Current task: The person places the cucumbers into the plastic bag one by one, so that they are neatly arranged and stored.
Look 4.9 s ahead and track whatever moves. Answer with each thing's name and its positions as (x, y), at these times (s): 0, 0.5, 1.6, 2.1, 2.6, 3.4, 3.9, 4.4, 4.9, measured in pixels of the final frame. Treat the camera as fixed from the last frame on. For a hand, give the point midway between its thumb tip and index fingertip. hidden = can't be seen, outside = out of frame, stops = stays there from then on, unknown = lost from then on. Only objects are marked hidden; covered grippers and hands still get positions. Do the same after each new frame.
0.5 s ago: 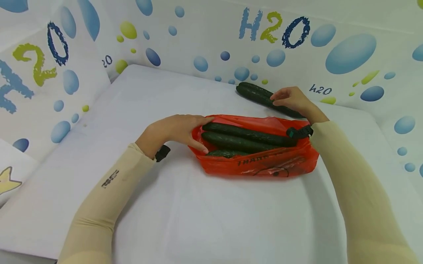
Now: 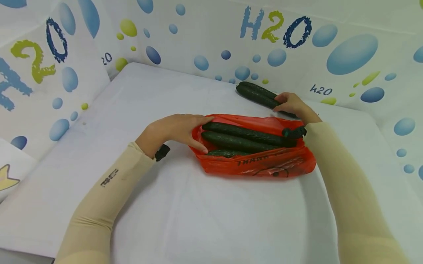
thick dark green cucumber: (267, 101) (264, 107) (272, 96) (271, 85) (261, 92) (253, 124) (251, 133) (249, 136) (249, 135)
right hand: (269, 104) (266, 109) (271, 96) (271, 88) (262, 95) (255, 125) (257, 134) (256, 139) (256, 138)

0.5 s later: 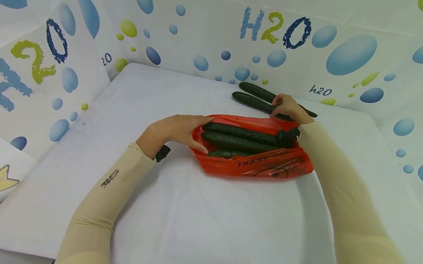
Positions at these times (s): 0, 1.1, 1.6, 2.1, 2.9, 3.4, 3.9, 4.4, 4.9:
thick dark green cucumber: (264, 107) (271, 96) (270, 85) (260, 92) (253, 124) (251, 134) stops
right hand: (266, 110) (271, 96) (271, 88) (262, 95) (255, 126) (257, 134) (255, 139) (256, 138) (256, 133)

